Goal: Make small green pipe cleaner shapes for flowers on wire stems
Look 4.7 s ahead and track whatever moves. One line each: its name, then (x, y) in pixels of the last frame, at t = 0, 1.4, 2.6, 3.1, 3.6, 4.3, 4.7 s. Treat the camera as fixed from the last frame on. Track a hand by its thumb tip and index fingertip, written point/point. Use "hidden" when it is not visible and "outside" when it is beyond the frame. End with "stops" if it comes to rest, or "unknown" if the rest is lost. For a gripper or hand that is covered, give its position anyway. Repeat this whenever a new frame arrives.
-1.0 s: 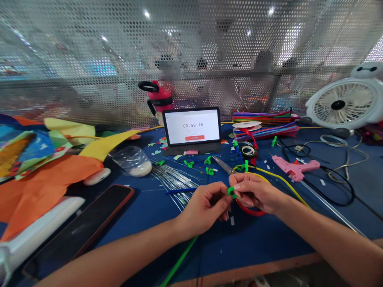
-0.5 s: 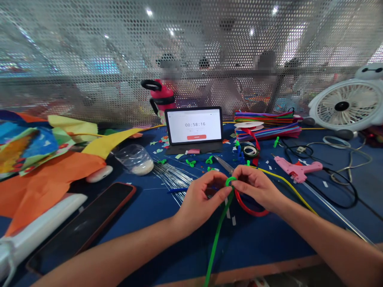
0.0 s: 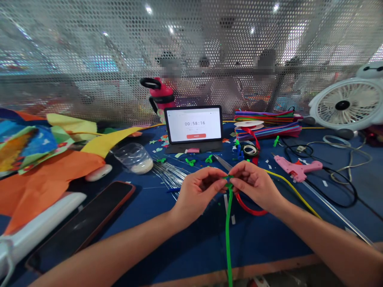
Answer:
green pipe cleaner: (227, 226) (220, 226) (218, 225) (217, 225) (218, 224) (219, 227) (221, 230)
left hand: (227, 182)/(227, 178) (225, 180)/(225, 179) (228, 182)/(227, 181) (229, 185)/(226, 186) (226, 180)/(224, 181) (229, 187)/(231, 189) (233, 193)/(234, 199)
right hand: (231, 180)/(231, 176) (230, 188)/(228, 180) (231, 187)/(228, 184) (231, 187)/(230, 185) (232, 183)/(230, 177) (230, 183)/(236, 185) (232, 193)/(237, 192)

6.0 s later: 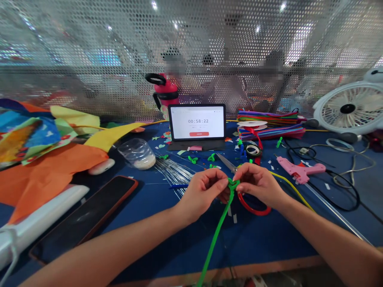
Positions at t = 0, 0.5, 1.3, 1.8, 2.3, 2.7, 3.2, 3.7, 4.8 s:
green pipe cleaner: (219, 226) (222, 227) (193, 227) (194, 228) (198, 227) (198, 227) (198, 226) (196, 232) (199, 230)
left hand: (231, 180)/(230, 186) (234, 182)/(232, 190) (241, 200)/(230, 204) (241, 202)/(231, 205) (239, 188)/(231, 194) (240, 189)/(232, 195) (238, 187)/(233, 192) (240, 198)/(234, 205) (236, 192)/(232, 196)
right hand: (235, 188)/(237, 181) (236, 188)/(237, 188) (237, 191)/(232, 189) (236, 192)/(235, 193) (237, 194)/(237, 188) (238, 191)/(240, 190) (239, 187)/(238, 183) (236, 191)/(236, 192) (235, 189)/(239, 187)

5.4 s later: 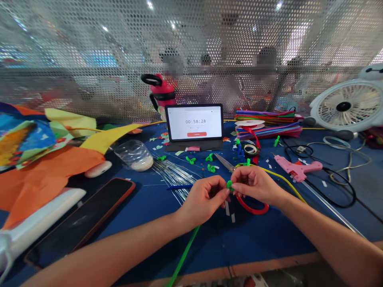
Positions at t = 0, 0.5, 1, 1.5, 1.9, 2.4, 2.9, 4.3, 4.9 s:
green pipe cleaner: (197, 230) (199, 227) (202, 224) (215, 227) (218, 221) (262, 216) (257, 222) (287, 150) (272, 222)
left hand: (233, 190)/(230, 196) (230, 183)/(227, 188) (230, 183)/(232, 188) (229, 184)/(227, 189) (221, 173)/(220, 173) (224, 174)/(225, 174) (228, 177)/(223, 186) (230, 181)/(224, 187) (230, 186)/(223, 191)
right hand: (231, 190)/(234, 187) (234, 174)/(232, 177) (230, 183)/(233, 182) (229, 188)/(232, 187) (223, 195)/(226, 192) (238, 181)/(237, 185) (233, 188)/(227, 188) (234, 182)/(233, 185) (234, 190)/(233, 195)

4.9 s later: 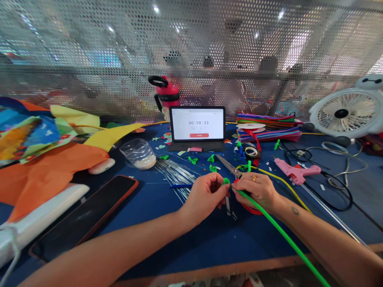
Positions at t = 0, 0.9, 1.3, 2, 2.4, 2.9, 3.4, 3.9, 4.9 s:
green pipe cleaner: (272, 221) (291, 218) (290, 214) (291, 212) (260, 156) (248, 163) (234, 152) (208, 114) (218, 124)
red and yellow scissors: (241, 179) (241, 179) (241, 179) (241, 179) (241, 179) (241, 179) (242, 179) (243, 166) (234, 178)
left hand: (232, 185)/(225, 190) (230, 188)/(224, 189) (230, 187)/(226, 190) (228, 190)/(226, 192) (232, 186)/(231, 170) (227, 183)/(229, 179) (220, 170)/(218, 167) (190, 137)/(185, 137) (196, 141)/(194, 140)
right hand: (236, 190)/(235, 194) (237, 190)/(230, 192) (236, 190)/(229, 189) (235, 187)/(230, 191) (235, 181)/(233, 180) (235, 173)/(232, 175) (252, 190)/(250, 179) (249, 176)/(252, 161) (250, 199)/(227, 192)

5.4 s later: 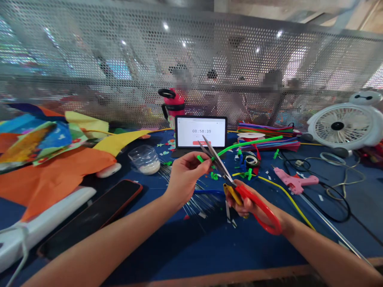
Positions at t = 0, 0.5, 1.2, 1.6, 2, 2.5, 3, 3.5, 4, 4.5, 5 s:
green pipe cleaner: (236, 146) (238, 146) (239, 145) (239, 145) (241, 146) (244, 150) (235, 145) (216, 155) (209, 161) (208, 156) (214, 136)
red and yellow scissors: (235, 187) (236, 190) (236, 190) (236, 190) (236, 191) (236, 190) (240, 185) (244, 181) (243, 171) (240, 175) (239, 181)
small green pipe cleaner shape: hidden hidden hidden hidden hidden hidden hidden (211, 168) (211, 182) stops
left hand: (212, 162)/(209, 160) (213, 163)/(210, 161) (212, 164)/(209, 162) (212, 163)/(209, 162) (212, 164)/(209, 162) (213, 165)/(210, 163) (214, 165)/(210, 163) (216, 171)/(215, 166) (204, 167)/(199, 167) (198, 162)/(198, 162) (200, 152)/(199, 152)
right hand: (245, 199)/(231, 200) (242, 198)/(236, 202) (245, 201)/(237, 205) (249, 203)/(234, 205) (251, 211)/(231, 207) (247, 205)/(231, 204) unknown

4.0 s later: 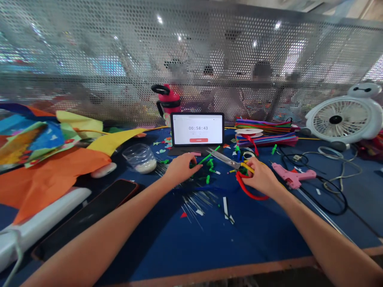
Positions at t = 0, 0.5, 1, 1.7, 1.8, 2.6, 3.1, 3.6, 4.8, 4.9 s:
green pipe cleaner: (206, 158) (205, 153) (210, 132) (237, 185) (237, 185) (232, 179) (230, 179) (230, 184) (234, 186) (234, 186)
red and yellow scissors: (241, 167) (237, 171) (237, 177) stops
left hand: (201, 164)/(196, 164) (195, 160)/(195, 160) (196, 150)/(196, 150) (221, 181)/(225, 172) (225, 190)/(229, 177) (225, 188)/(228, 178) (223, 197)/(230, 193) (225, 198)/(223, 200) (228, 189)/(223, 194) (228, 189)/(223, 194)
right hand: (242, 177)/(247, 169) (241, 181)/(245, 171) (241, 184)/(242, 173) (234, 187)/(239, 190) (233, 184)/(237, 187) (230, 184)/(235, 186) (234, 175)/(237, 182) (233, 177)/(235, 184) (231, 190)/(231, 192) (231, 192)/(231, 192)

